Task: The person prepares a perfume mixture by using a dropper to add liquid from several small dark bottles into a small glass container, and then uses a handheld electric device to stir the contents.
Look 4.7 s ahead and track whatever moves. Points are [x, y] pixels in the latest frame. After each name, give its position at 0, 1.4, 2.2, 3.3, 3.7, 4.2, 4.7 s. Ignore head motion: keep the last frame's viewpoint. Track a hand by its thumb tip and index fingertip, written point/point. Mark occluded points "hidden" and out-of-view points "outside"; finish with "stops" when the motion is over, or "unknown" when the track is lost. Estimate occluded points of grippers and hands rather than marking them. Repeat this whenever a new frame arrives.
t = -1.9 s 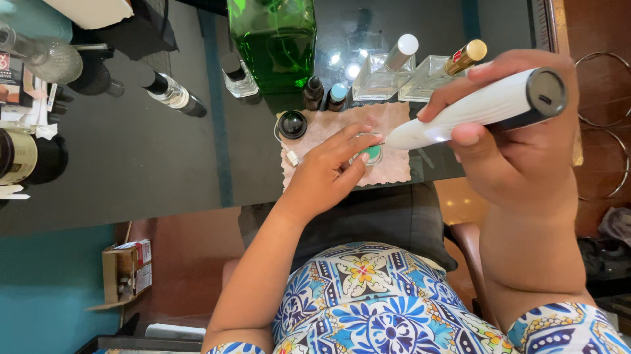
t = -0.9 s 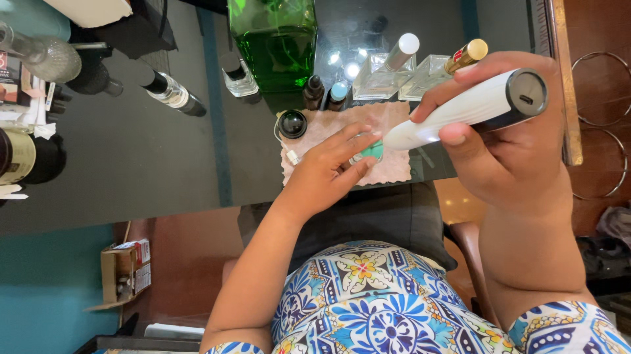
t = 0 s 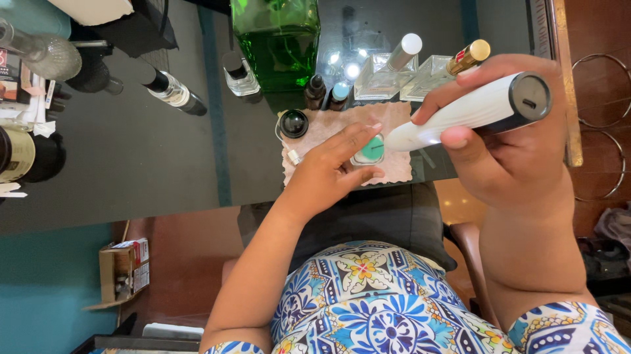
white handheld electric mixer: [463, 114] [474, 112] [474, 113] [479, 113] [463, 115] [468, 114] [476, 114]
left hand: [375, 173]/[380, 128] [372, 161]/[381, 141] stops
right hand: [448, 133]/[476, 83] [467, 127]/[493, 80] [472, 125]/[496, 86] [476, 124]/[503, 84] [456, 130]/[479, 88] [466, 130]/[493, 88] [474, 126]/[499, 88]

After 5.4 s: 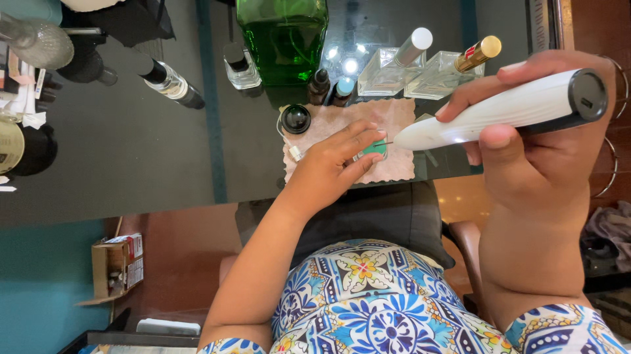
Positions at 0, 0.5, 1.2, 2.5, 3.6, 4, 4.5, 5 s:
white handheld electric mixer: [493, 114] [493, 114] [497, 116] [482, 114] [492, 116] [473, 107] [427, 98] [425, 100]
right hand: [493, 126]/[521, 86] [496, 131]/[524, 91] [503, 132]/[528, 89] [485, 126]/[509, 86] [494, 131]/[523, 87] [462, 126]/[494, 72] [396, 119]/[414, 56] [394, 124]/[414, 55]

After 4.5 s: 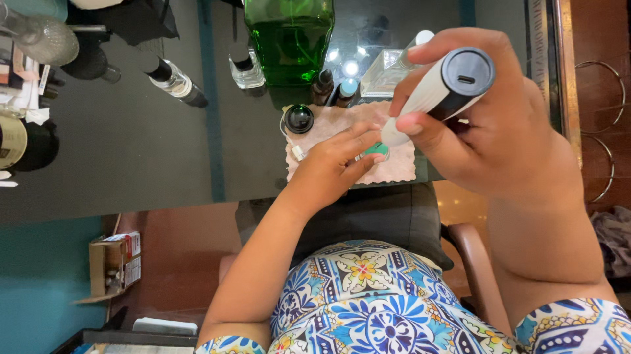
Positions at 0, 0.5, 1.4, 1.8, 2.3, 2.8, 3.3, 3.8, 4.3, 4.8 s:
white handheld electric mixer: [434, 98] [432, 100] [453, 99] [446, 101] [446, 103] [453, 101] [459, 102] [462, 99] [462, 97] [466, 102]
right hand: [402, 119]/[422, 58] [400, 123]/[422, 56] [425, 120]/[442, 56] [423, 120]/[436, 61] [426, 121]/[414, 101] [428, 124]/[444, 62] [431, 127]/[447, 65] [436, 125]/[444, 72] [434, 122]/[451, 59] [438, 128]/[460, 63]

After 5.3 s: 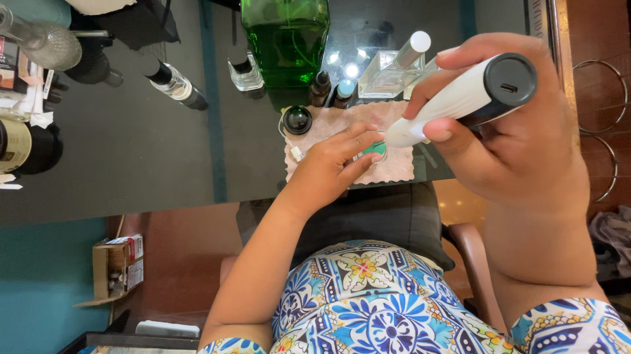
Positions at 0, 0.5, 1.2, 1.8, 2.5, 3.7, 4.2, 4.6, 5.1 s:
white handheld electric mixer: [455, 101] [447, 106] [445, 108] [448, 108] [447, 109] [462, 112] [458, 110] [450, 111] [452, 111]
right hand: [431, 128]/[444, 69] [423, 132]/[445, 68] [422, 131]/[443, 70] [425, 134]/[446, 72] [426, 135]/[445, 74] [436, 137]/[459, 78] [436, 135]/[457, 73] [427, 137]/[451, 75] [429, 134]/[450, 74]

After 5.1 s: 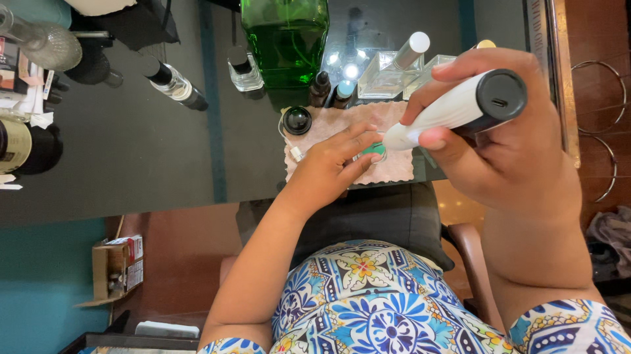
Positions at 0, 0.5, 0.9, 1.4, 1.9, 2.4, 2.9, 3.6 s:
white handheld electric mixer: [450, 111] [448, 112] [446, 114] [448, 112] [444, 116] [444, 115] [445, 115] [463, 119]
right hand: [427, 134]/[447, 74] [423, 137]/[447, 79] [420, 141]/[444, 83] [423, 137]/[445, 80] [420, 142]/[444, 84] [418, 141]/[442, 81] [420, 142]/[444, 84] [439, 144]/[467, 87]

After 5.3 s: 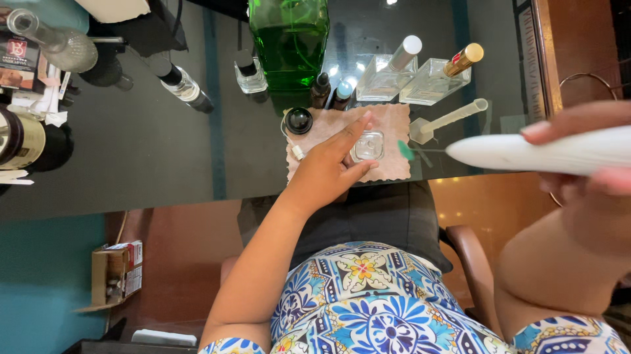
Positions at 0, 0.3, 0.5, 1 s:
white handheld electric mixer: [547, 153] [591, 145] [576, 108] [503, 104]
right hand: [620, 175]/[571, 118] outside/[609, 129] [618, 114]/[585, 93] [494, 129]/[538, 121]

